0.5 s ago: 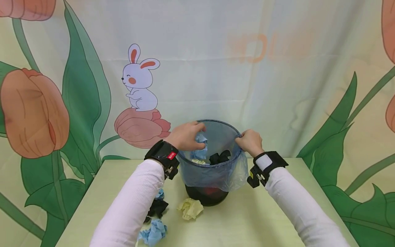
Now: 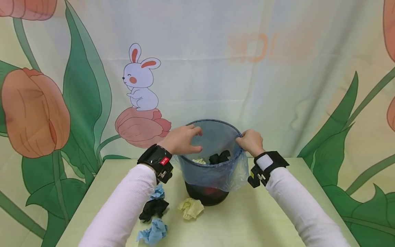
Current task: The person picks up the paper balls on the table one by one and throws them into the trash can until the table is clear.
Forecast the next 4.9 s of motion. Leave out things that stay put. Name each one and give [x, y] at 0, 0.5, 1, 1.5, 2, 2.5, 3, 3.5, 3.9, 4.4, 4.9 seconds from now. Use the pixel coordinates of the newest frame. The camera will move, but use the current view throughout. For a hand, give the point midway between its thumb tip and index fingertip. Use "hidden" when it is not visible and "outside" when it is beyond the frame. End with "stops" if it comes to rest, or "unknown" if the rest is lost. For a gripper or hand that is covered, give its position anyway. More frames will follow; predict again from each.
yellow crumpled paper ball: [191, 209] [191, 209] [191, 209] [191, 209] [191, 209] [194, 209] [196, 210] [198, 212] [199, 215] [198, 217] [195, 217]
left hand: [198, 140] [202, 150] [208, 166] [206, 184] [197, 193] [193, 199] [193, 200] [195, 202] [196, 206] [194, 208] [192, 208]

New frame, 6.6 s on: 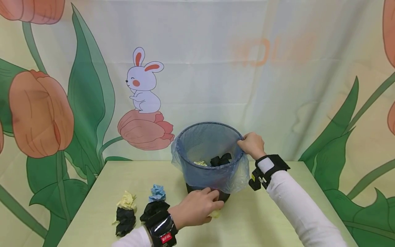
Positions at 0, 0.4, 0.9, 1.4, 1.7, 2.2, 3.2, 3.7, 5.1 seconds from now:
yellow crumpled paper ball: [214, 213] [218, 203] [218, 181] [217, 162] [213, 149] [209, 138] [210, 133] hidden hidden
left hand: [210, 204] [213, 194] [214, 175] [212, 158] [210, 149] [205, 138] [207, 133] [212, 135] [201, 178]

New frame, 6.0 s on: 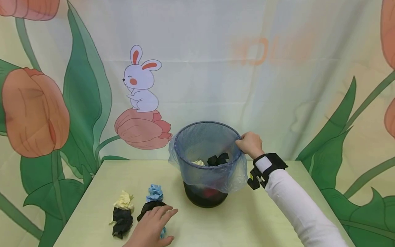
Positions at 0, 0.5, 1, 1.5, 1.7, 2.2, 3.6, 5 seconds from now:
light blue crumpled paper ball: [162, 233] [162, 233] [158, 232] [157, 236] [156, 237] [155, 240] [157, 200] [160, 160]
left hand: [176, 212] [166, 222] [163, 223] [162, 226] [162, 227] [162, 231] [161, 191] [164, 157]

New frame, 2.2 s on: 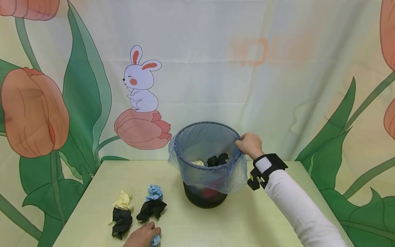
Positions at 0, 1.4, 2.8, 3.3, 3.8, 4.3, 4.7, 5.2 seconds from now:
light blue crumpled paper ball: [155, 240] [157, 200] [160, 161] [170, 153] [179, 143] [187, 135] [193, 135] [202, 138]
left hand: [162, 231] [161, 192] [164, 157] [172, 151] [180, 142] [187, 134] [192, 134] [198, 137]

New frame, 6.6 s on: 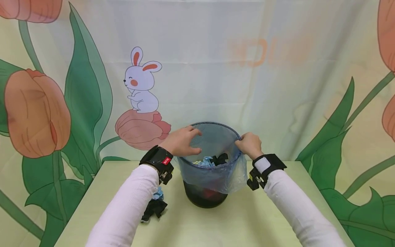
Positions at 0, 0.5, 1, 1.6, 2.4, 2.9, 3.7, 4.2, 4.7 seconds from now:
black crumpled paper ball: [155, 209] [155, 209] [155, 209] [155, 209] [155, 209] [161, 209] [164, 214] [163, 215] [161, 207]
small light blue crumpled paper ball: [158, 193] [158, 193] [158, 193] [158, 193] [158, 193] [155, 191] [149, 200] stops
left hand: [197, 141] [186, 140] [172, 147] [165, 169] [162, 193] [164, 200] [165, 206] [165, 205] [161, 197]

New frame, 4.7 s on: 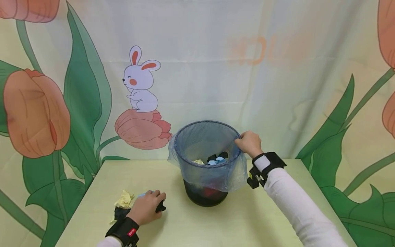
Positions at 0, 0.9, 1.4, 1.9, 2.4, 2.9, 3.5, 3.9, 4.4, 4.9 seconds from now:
black crumpled paper ball: [160, 207] [153, 177] [156, 162] [161, 148] [178, 143] [195, 138] [200, 137] [202, 137] [198, 160] [198, 160]
left hand: [162, 196] [156, 172] [159, 160] [165, 146] [179, 141] [195, 137] [199, 136] [199, 137] [196, 139] [177, 139]

